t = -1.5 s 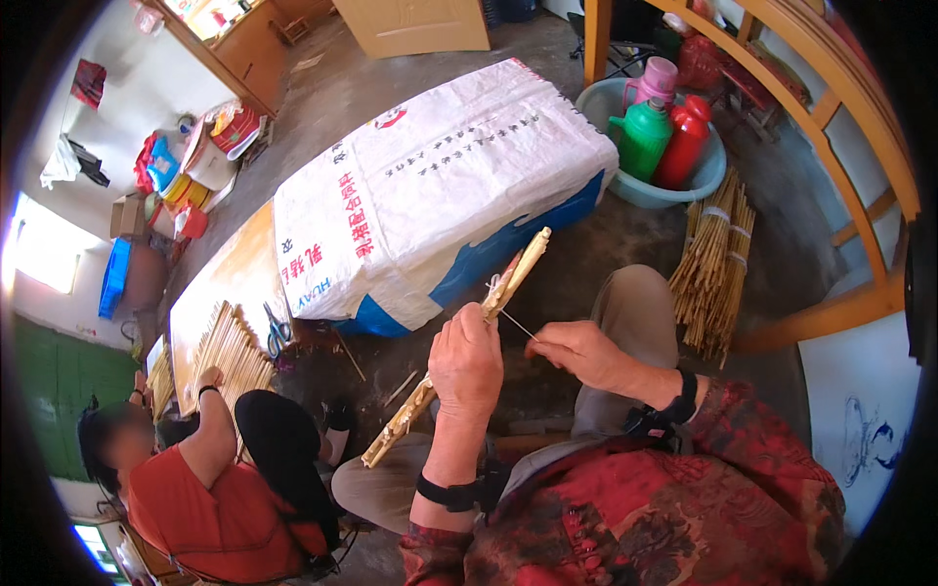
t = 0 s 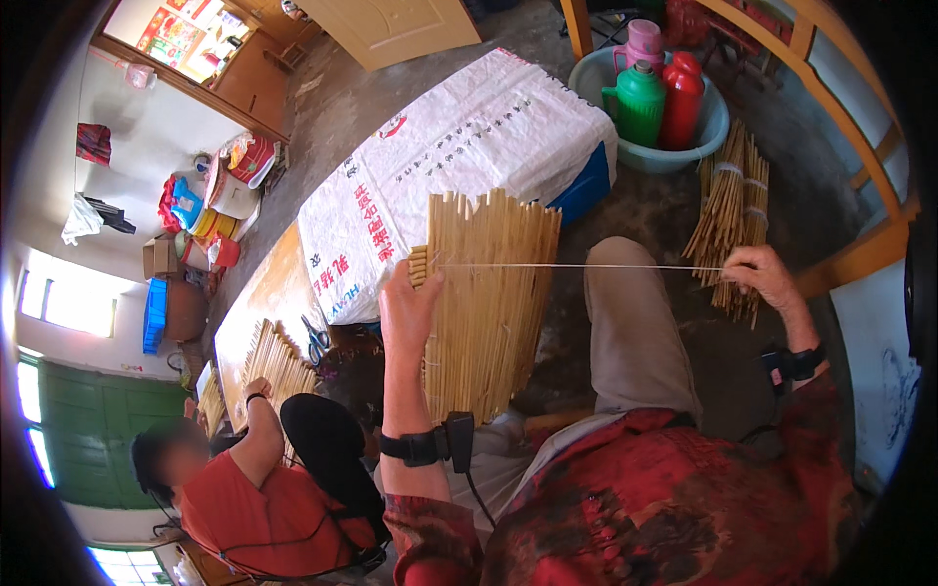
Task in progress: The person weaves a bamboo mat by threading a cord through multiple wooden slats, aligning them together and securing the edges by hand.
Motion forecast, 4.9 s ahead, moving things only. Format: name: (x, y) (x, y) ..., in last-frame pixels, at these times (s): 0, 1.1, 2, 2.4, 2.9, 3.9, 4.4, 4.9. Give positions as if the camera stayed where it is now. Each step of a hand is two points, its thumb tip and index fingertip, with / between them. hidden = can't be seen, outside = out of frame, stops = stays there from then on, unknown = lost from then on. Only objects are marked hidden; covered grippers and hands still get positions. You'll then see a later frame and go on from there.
woven bamboo slat mat: (484, 300) (487, 297) (490, 311) (498, 313) (489, 301) (480, 294) (412, 224) (484, 215)
white cord with needle: (579, 265) (627, 185) (485, 254) (487, 256) (499, 253) (467, 284) (459, 323) hidden
left hand: (437, 277)/(424, 267) (443, 288)/(432, 281) (461, 289)/(446, 273) (467, 285)/(453, 272) (446, 288)/(426, 266) (410, 285)/(391, 259) (277, 331)/(264, 318) (369, 305)/(366, 294)
right hand: (725, 270)/(725, 277) (849, 119)/(842, 101) (498, 288)/(502, 289) (492, 272)/(500, 272) (528, 277)/(529, 269) (511, 344)/(516, 345) (619, 315)/(609, 325) (618, 344)/(612, 346)

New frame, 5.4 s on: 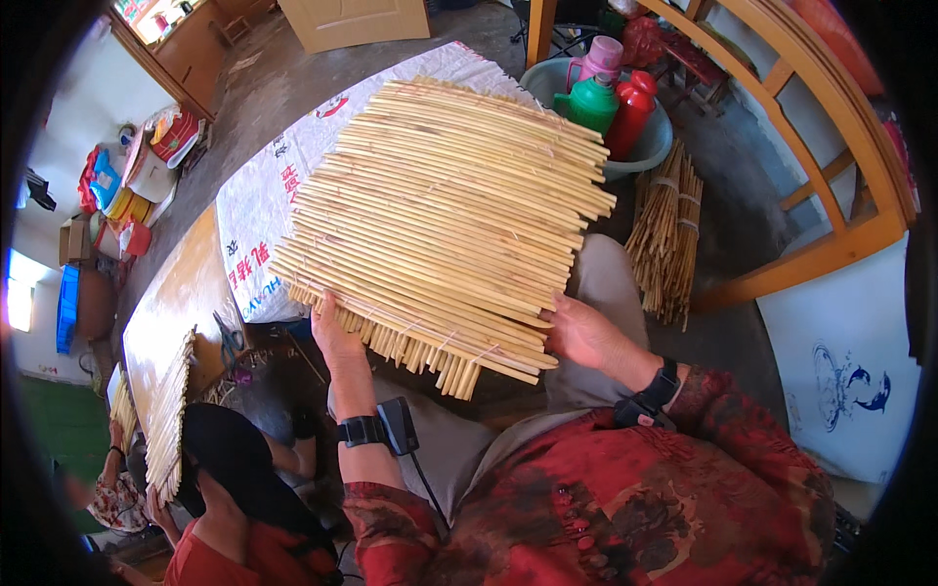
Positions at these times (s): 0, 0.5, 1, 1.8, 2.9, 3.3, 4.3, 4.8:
left hand: (324, 290)/(327, 279) (337, 295)/(335, 287) (329, 300)/(332, 295) (513, 344)/(478, 302) (462, 358)/(468, 350) (483, 338)/(480, 332) (504, 380)/(472, 350) (516, 357)/(487, 321)
right hand: (555, 298)/(527, 298) (520, 299)/(500, 296) (503, 304)/(497, 292) (496, 302)/(488, 291) stops

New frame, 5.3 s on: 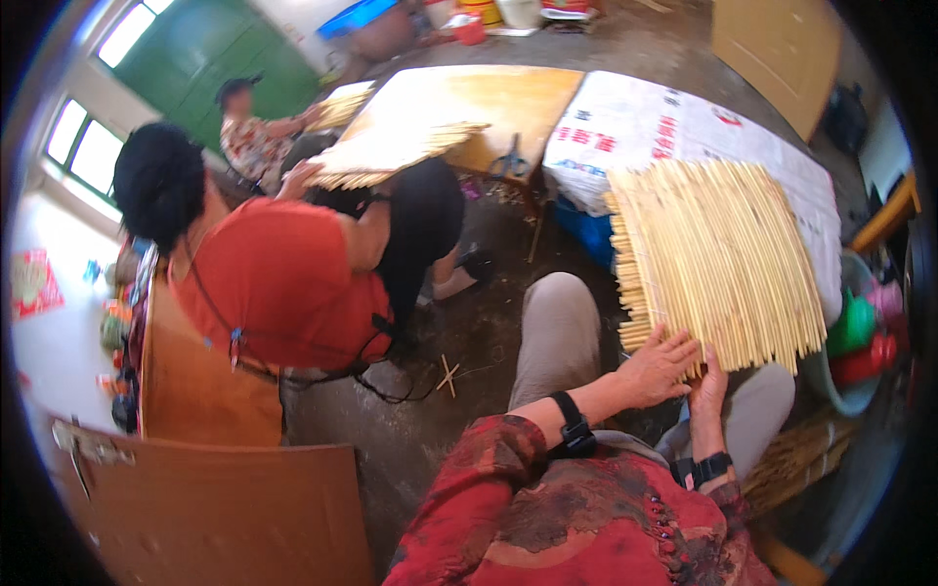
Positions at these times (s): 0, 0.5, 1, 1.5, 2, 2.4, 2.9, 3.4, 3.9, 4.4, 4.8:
woven bamboo slat mat: (715, 264) (718, 258) (715, 256) (713, 254) (717, 254) (715, 259) (714, 256) (714, 255) (711, 264) (696, 270) (687, 276)
right hand: (708, 347)/(704, 338) (717, 339)/(710, 329) (715, 335)/(709, 326) (714, 332)/(706, 323) (712, 331)/(705, 323) (707, 336)/(699, 330) (703, 340)/(697, 332) (703, 340)/(697, 333) (703, 344)/(696, 337) (695, 369)/(699, 352) (694, 392)/(692, 377)

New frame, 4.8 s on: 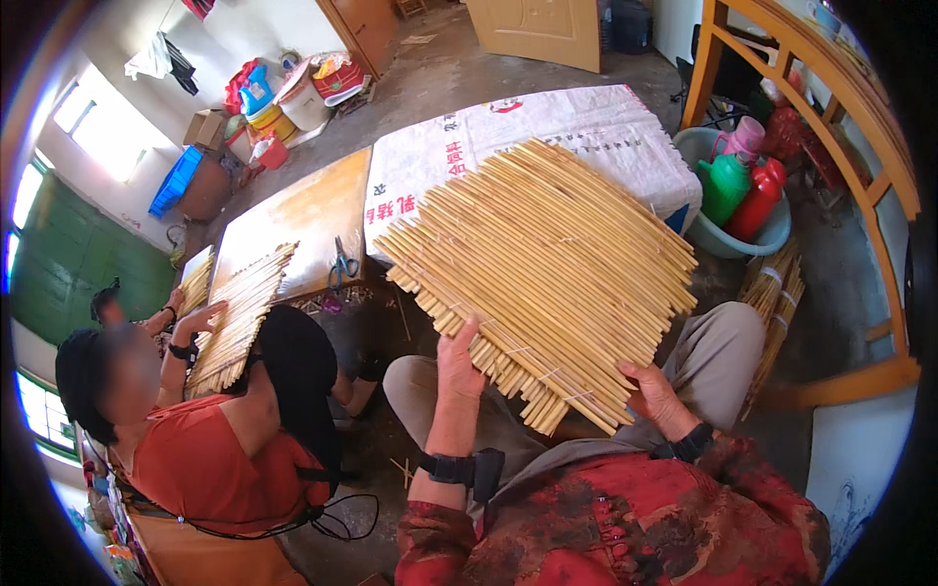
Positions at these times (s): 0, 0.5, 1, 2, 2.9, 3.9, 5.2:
woven bamboo slat mat: (542, 275) (499, 228) (453, 191) (576, 297) (638, 280) (621, 287) (594, 291)
white cord with needle: hidden (478, 318) (536, 246) (697, 290) (693, 269) (710, 313) (684, 289)
left hand: (472, 316)/(470, 302) (414, 283)/(408, 264) (412, 283)/(399, 262) (516, 321)/(519, 304) (609, 295)/(625, 251) (556, 313)/(572, 285) (559, 282)/(560, 246)
right hand: (621, 361)/(611, 348) (613, 418)/(597, 422) (735, 319)/(720, 325) (839, 345)/(835, 347) (666, 329)/(664, 324) (603, 296)/(592, 294) (605, 278)/(595, 264)

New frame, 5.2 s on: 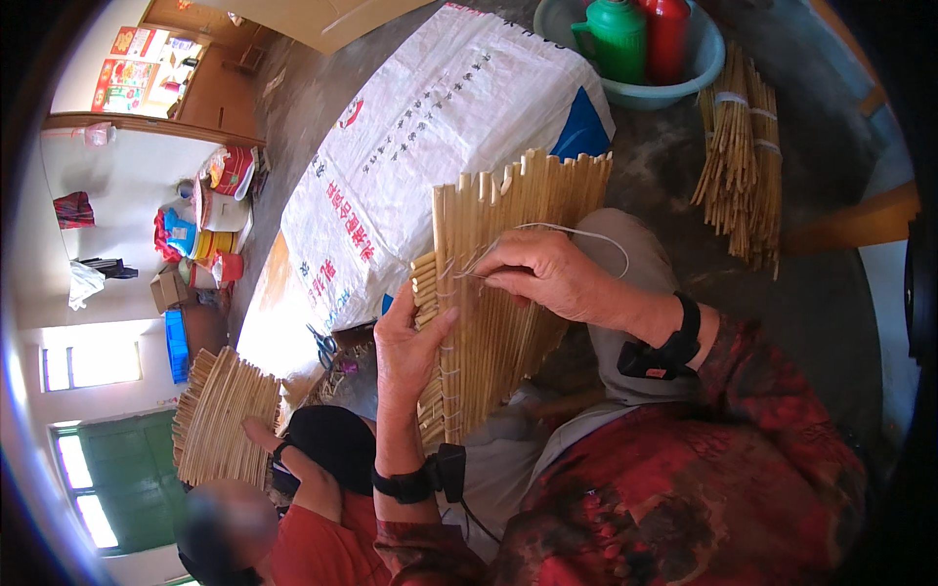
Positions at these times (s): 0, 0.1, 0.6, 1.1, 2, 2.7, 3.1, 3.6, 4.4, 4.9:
woven bamboo slat mat: (498, 293) (498, 302) (493, 293) (491, 296) (491, 294) (537, 273) (589, 300) (608, 310) (615, 289) (619, 273)
white cord with needle: (601, 237) (610, 246) (607, 249) (604, 247) (606, 246) (548, 291) hidden hidden (694, 345) (684, 336)
left hand: (453, 311)/(436, 271) (451, 309)/(435, 270) (448, 301)/(435, 265) (448, 304)/(436, 268) (451, 306)/(436, 266) (533, 326)/(508, 290) (624, 388)/(627, 339) (641, 412)/(651, 369) (652, 359)/(644, 331) (647, 346)/(639, 321)
right hand: (490, 288)/(475, 276) (480, 287)/(467, 273) (471, 280)/(458, 268) (475, 279)/(455, 266) (478, 277)/(459, 266) (575, 300)/(558, 287) (683, 352)/(672, 339) (707, 379)/(699, 358) (705, 358)/(693, 334) (703, 354)/(693, 331)

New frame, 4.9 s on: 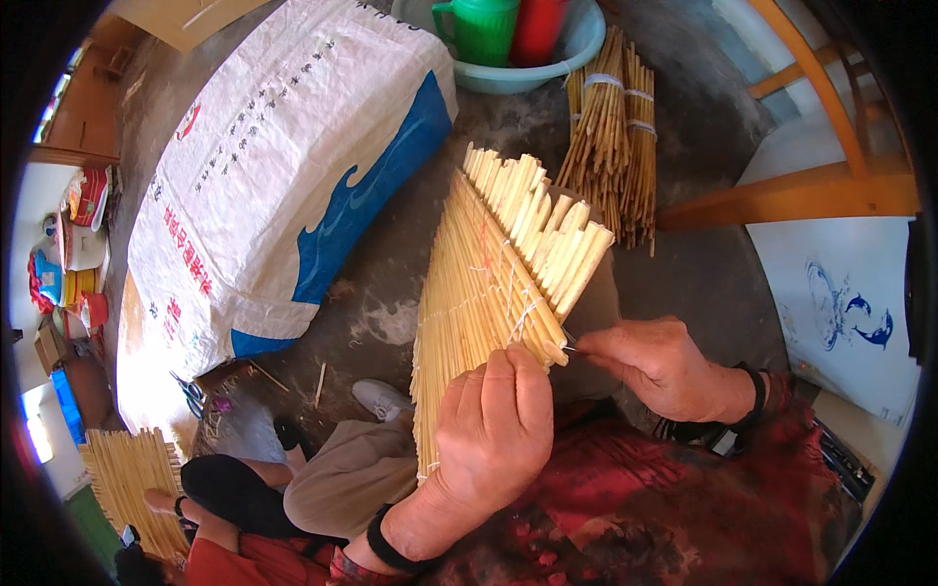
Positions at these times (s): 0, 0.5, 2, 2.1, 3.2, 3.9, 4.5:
woven bamboo slat mat: (481, 290) (482, 291) (474, 298) (472, 298) (471, 279) (458, 275) (455, 277)
white cord with needle: (570, 350) hidden hidden hidden (570, 328) (556, 318) (577, 315)
left hand: (527, 369)/(513, 346) (527, 375)/(518, 351) (543, 409)/(532, 326) (539, 407)/(532, 324) (516, 353)/(509, 306) (511, 341)/(505, 280) (528, 313)/(520, 271)
right hand: (596, 367)/(580, 345) (585, 363)/(572, 343) (599, 327)/(588, 322) (601, 324)/(587, 318) (584, 299)/(573, 290) (564, 270)/(557, 282) (567, 273)/(561, 281)

